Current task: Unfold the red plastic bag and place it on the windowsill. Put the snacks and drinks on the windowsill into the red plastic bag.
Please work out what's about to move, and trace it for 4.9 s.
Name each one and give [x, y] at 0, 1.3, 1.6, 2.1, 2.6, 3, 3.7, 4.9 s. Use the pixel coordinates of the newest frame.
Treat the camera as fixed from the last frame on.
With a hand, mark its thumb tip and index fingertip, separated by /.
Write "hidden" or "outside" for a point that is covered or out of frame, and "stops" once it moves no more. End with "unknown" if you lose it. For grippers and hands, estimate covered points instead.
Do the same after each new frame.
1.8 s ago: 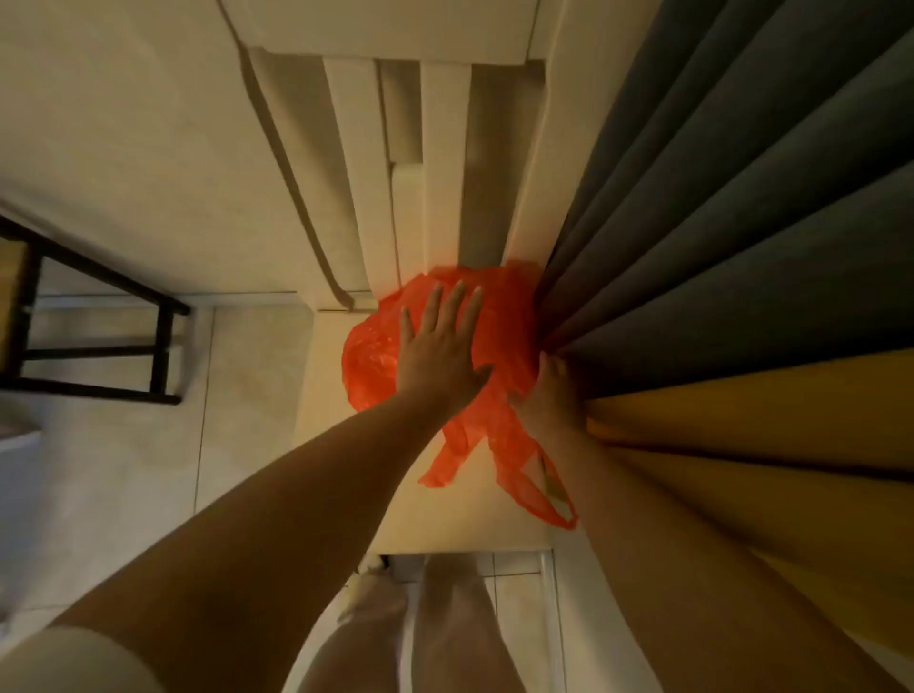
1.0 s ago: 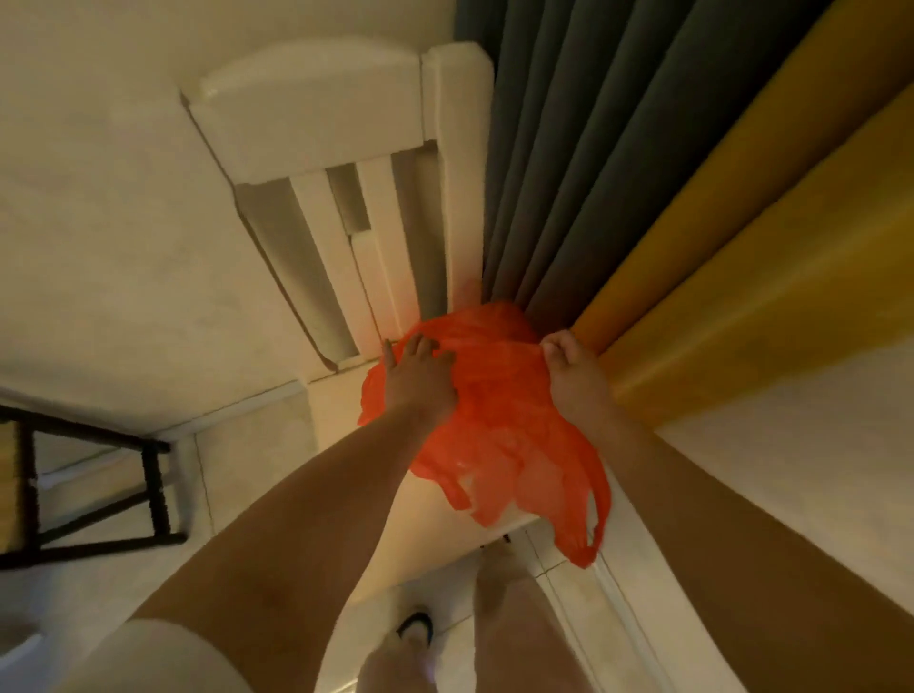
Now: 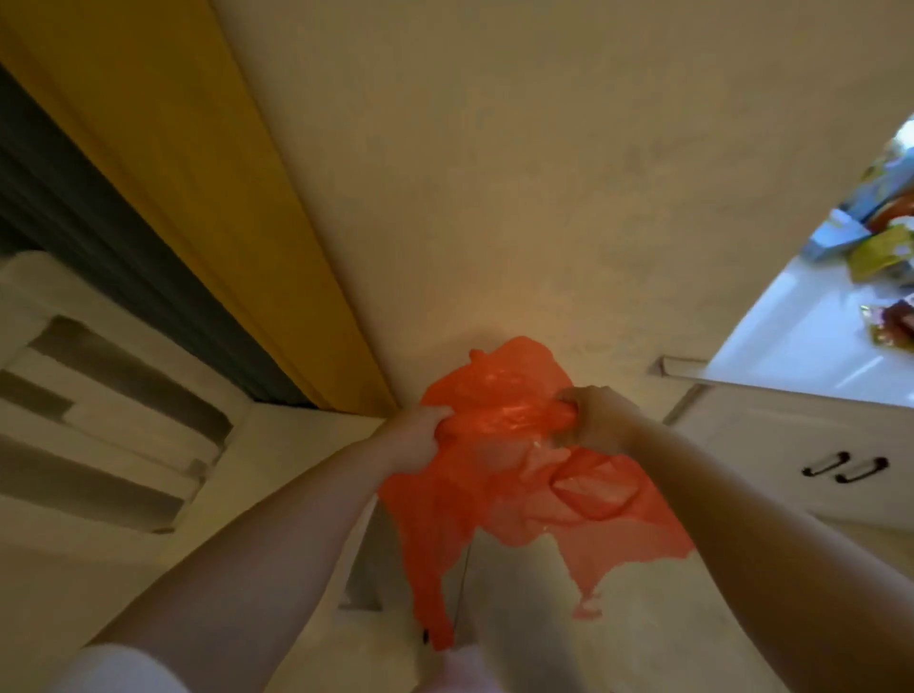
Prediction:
red plastic bag: [507, 464] outside outside outside [879, 337] [824, 375] [876, 370] [845, 397]
left hand: [444, 436]/[456, 435] [902, 266]/[891, 272] [859, 245]/[851, 254] [869, 279]/[850, 266] [863, 308]/[889, 275] [796, 336]/[816, 343] outside outside
right hand: [548, 441]/[555, 409] outside outside outside outside [911, 317]/[877, 293] outside outside

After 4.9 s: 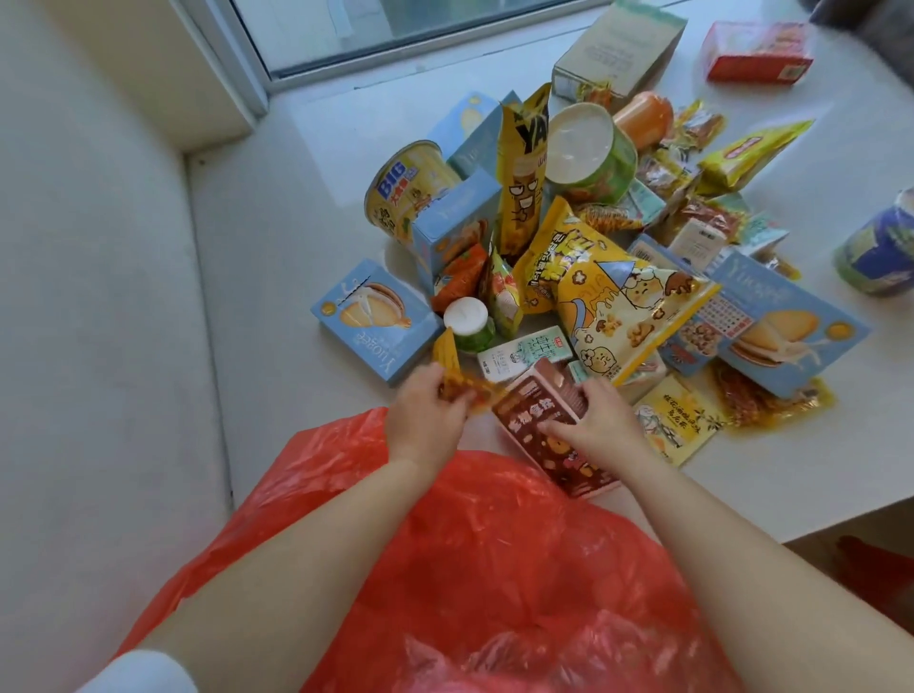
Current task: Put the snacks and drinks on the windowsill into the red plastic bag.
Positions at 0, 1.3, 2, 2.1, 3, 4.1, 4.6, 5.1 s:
brown coffee box: [551, 426] [522, 404] [532, 404] [534, 404] [527, 382] [493, 440] [493, 440] [498, 469]
small orange-yellow snack packet: [460, 377] [459, 383] [477, 379] [490, 370] [488, 348] [430, 386] [432, 393] [442, 396]
white and green drink carton: [524, 354] [509, 365] [525, 361] [531, 360] [528, 360] [509, 370] [521, 379] [525, 430]
small green bottle with white cap: [468, 323] [468, 323] [468, 323] [468, 323] hidden [382, 373] [389, 390] [397, 403]
left hand: [475, 389]/[460, 393] [460, 395]/[425, 373] [473, 377]/[473, 357] [486, 361]/[480, 354] [475, 339]/[473, 329] [421, 386]/[416, 382] [427, 390]/[408, 383] [439, 395]/[413, 397]
right hand: [536, 424]/[567, 397] [499, 418]/[522, 348] [528, 439]/[544, 376] [533, 437]/[546, 374] [516, 425]/[546, 355] [487, 417]/[537, 348] [522, 374]/[523, 393] [503, 441]/[514, 456]

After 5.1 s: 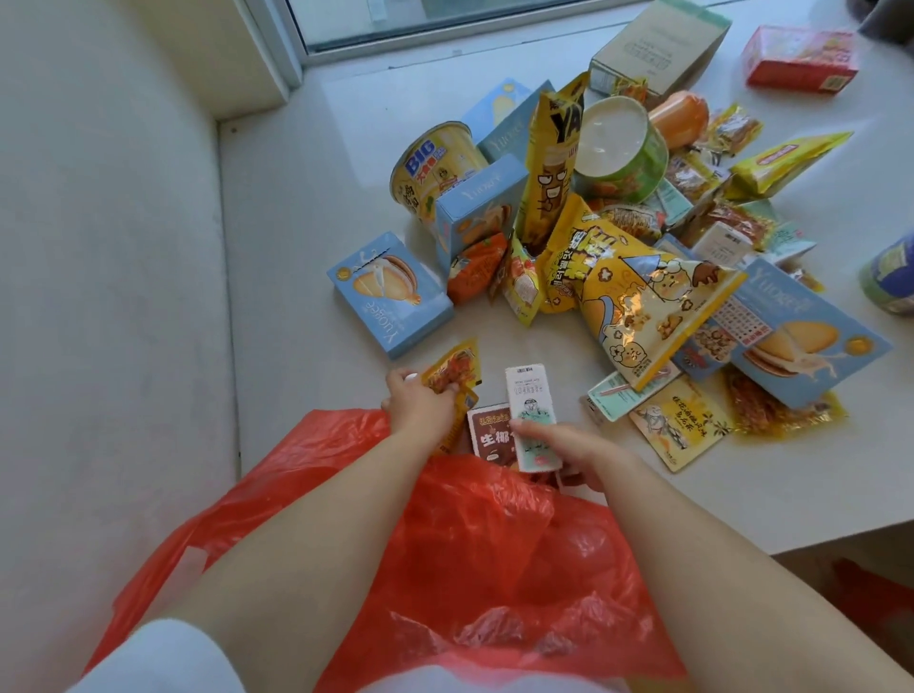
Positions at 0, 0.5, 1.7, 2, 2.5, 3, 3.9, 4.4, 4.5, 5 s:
red plastic bag: [450, 564] [450, 564] [450, 564] [450, 564] [450, 564] [455, 534] [432, 526] [474, 491] stops
brown coffee box: [507, 446] [511, 448] [495, 489] [527, 466] [532, 461] [534, 478] stops
small orange-yellow snack packet: [453, 377] [450, 376] [359, 581] [415, 560] [394, 555] [376, 551] stops
white and green drink carton: [533, 417] [522, 399] [459, 478] [459, 470] [468, 487] [477, 510] stops
small green bottle with white cap: [410, 379] hidden [320, 526] [364, 498] [367, 505] stops
light blue Yuogee biscuit box: [390, 293] [390, 293] [390, 293] [390, 293] [390, 293] [390, 293] [390, 293] [388, 292] [390, 293] [411, 287]
light blue Yuogee biscuit box: [480, 206] [480, 206] [480, 206] [480, 206] [480, 206] [480, 206] [480, 206] [480, 207] [476, 211] [479, 228]
left hand: [450, 376]/[424, 377] [455, 377]/[418, 378] [328, 577]/[350, 541] [395, 541]/[407, 517] [438, 572]/[425, 519] [379, 493]/[369, 428] [354, 441]/[357, 402] [383, 309]/[357, 312] [390, 301]/[352, 306] [401, 286]/[393, 299]
right hand: [509, 426]/[519, 442] [500, 410]/[506, 414] [448, 512]/[462, 429] [451, 501]/[459, 416] [464, 494]/[450, 424] [477, 416]/[475, 375] [482, 416]/[488, 378] [496, 253]/[491, 200] [493, 232]/[474, 169] [496, 224]/[480, 200]

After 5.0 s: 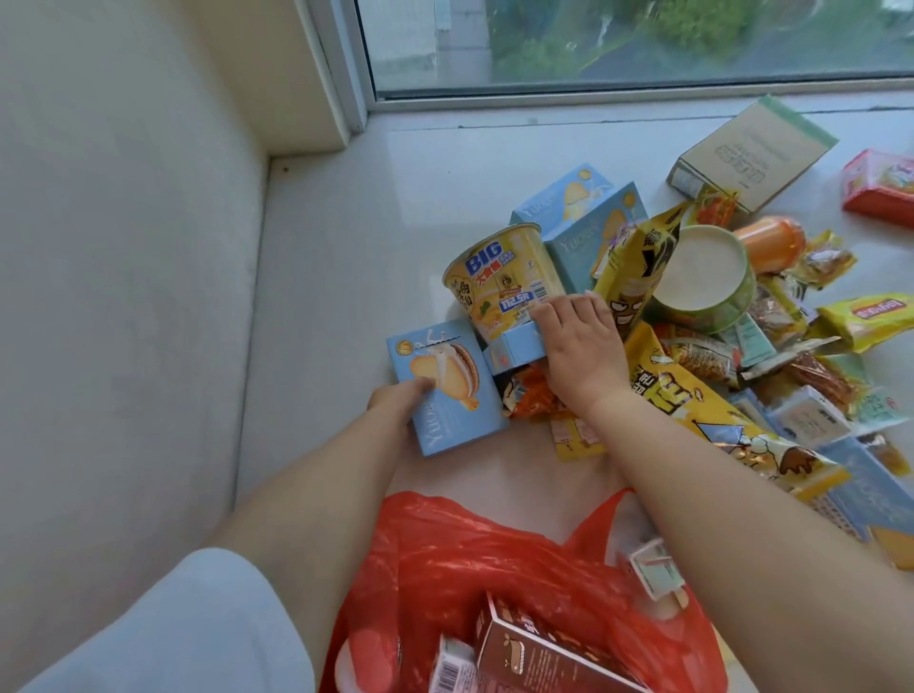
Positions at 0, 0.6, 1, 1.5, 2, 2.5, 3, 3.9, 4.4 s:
red plastic bag: [507, 607] [507, 607] [507, 607] [507, 607] [507, 607] [419, 664] [437, 648] [389, 629] [389, 629]
light blue Yuogee biscuit box: [447, 384] [396, 402] outside outside outside stops
light blue Yuogee biscuit box: [536, 340] [599, 403] [558, 543] [486, 619] [510, 691] outside outside [338, 671] [338, 671]
white and green drink carton with straw: [658, 569] [658, 569] hidden hidden hidden hidden hidden [697, 585] [670, 535]
flat yellow sachet: [738, 623] [738, 623] [738, 623] [738, 623] [738, 623] [738, 623] [738, 623] [738, 623] [700, 609]
left hand: [437, 384]/[425, 392] [383, 403]/[343, 378] outside/[345, 680] outside [343, 679]/[351, 625] [264, 568]/[300, 523] [376, 655]/[363, 548] [712, 611]/[693, 566] [692, 580]/[650, 535]
right hand: [557, 346]/[544, 317] [626, 407]/[660, 395] [593, 542]/[625, 527] [528, 627]/[545, 595] outside/[563, 652] [444, 689]/[494, 615] outside/[429, 680] [778, 657]/[796, 614] [719, 614]/[749, 570]

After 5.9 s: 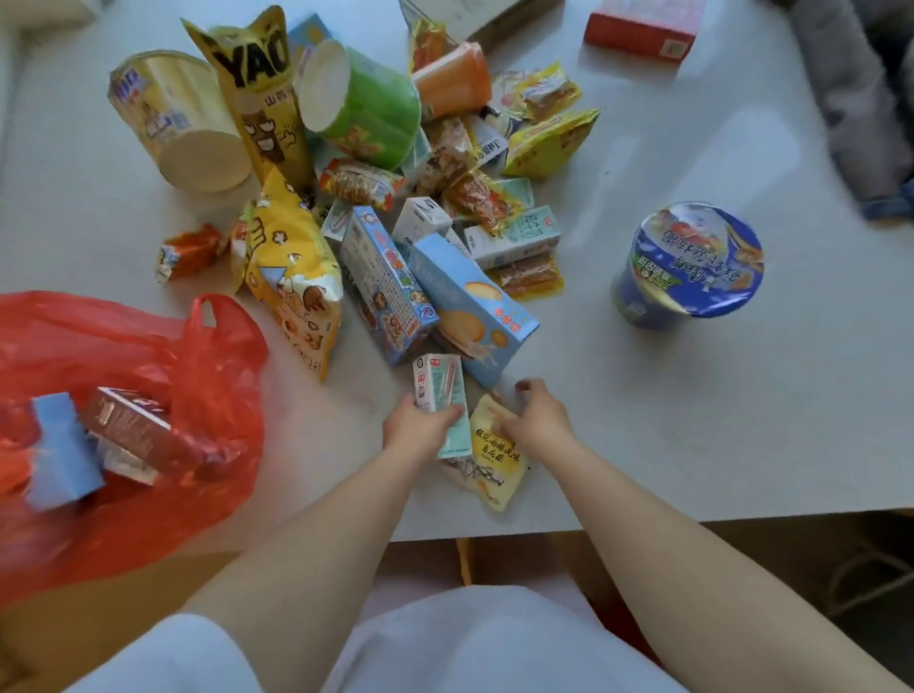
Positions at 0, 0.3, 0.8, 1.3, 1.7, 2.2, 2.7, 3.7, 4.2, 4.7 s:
white and green drink carton with straw: [443, 404] [389, 415] [39, 441] outside [32, 460] [61, 446] [74, 456] [90, 478] [97, 488] [97, 488]
flat yellow sachet: [490, 453] [455, 456] [155, 412] [106, 449] [141, 464] [161, 431] [139, 440] [168, 441] [181, 441] [181, 441]
blue cartoon-printed snack box: [386, 284] [386, 284] [386, 284] [386, 284] [386, 284] [386, 284] [386, 284] [386, 284] [366, 233] [362, 250]
left hand: [459, 403]/[439, 398] [404, 414]/[386, 406] [87, 433]/[33, 432] [19, 473]/outside [53, 478]/[30, 463] [80, 465]/[50, 443] [77, 472]/[70, 427] [258, 330]/[265, 298] [431, 293]/[403, 244] [380, 310]/[355, 293]
right hand: [492, 423]/[513, 389] [439, 424]/[446, 419] [125, 365]/[151, 361] [92, 423]/[104, 411] [128, 446]/[123, 425] [144, 428]/[150, 416] [121, 420]/[115, 416] [321, 345]/[331, 330] [479, 326]/[498, 289] [462, 313]/[489, 294]

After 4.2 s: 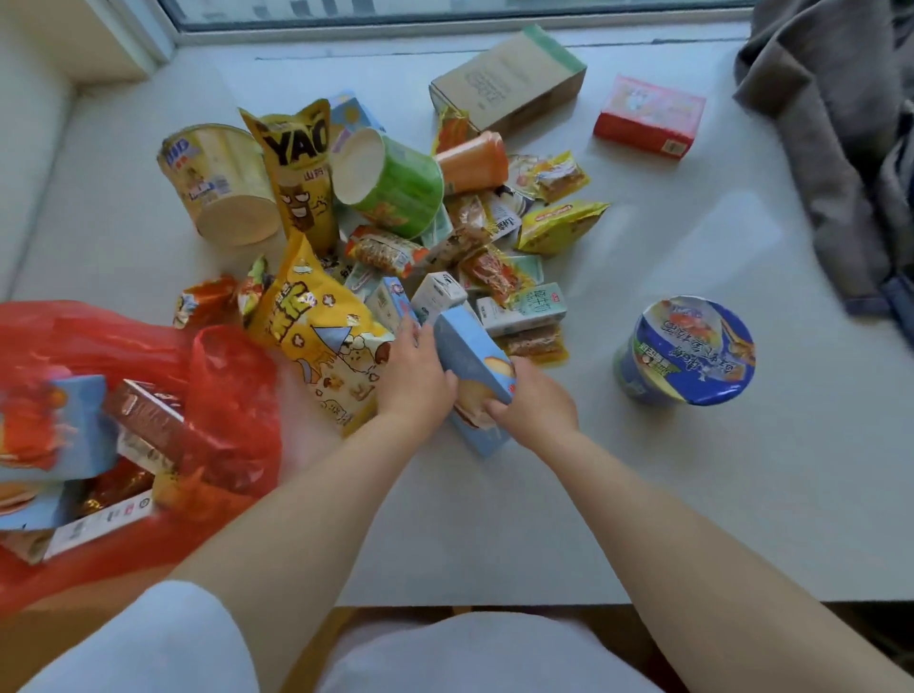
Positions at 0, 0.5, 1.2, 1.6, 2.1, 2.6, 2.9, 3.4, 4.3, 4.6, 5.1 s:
red plastic bag: [121, 443] [121, 443] [121, 443] [121, 443] [121, 443] [121, 443] [107, 462] [12, 486] [144, 457] [136, 465] [154, 451]
blue cartoon-printed snack box: [393, 309] [387, 324] outside outside outside outside outside outside hidden hidden hidden
light blue Yuogee biscuit box: [477, 376] [472, 383] [216, 352] [57, 420] [68, 430] [49, 425] outside [23, 512] [86, 513] stops
left hand: [447, 364]/[423, 316] [396, 375]/[373, 355] [113, 387]/[93, 373] outside outside [26, 522]/outside [74, 595]/[77, 574] outside [25, 415]/outside outside outside/[9, 307]
right hand: [490, 398]/[509, 362] [474, 385]/[500, 366] [205, 362]/[244, 335] [63, 418]/[81, 384] [61, 419]/[68, 371] [49, 411]/[43, 356] outside [43, 511]/[24, 461] [182, 378]/[212, 345] [190, 356]/[202, 345] [186, 339]/[208, 339]

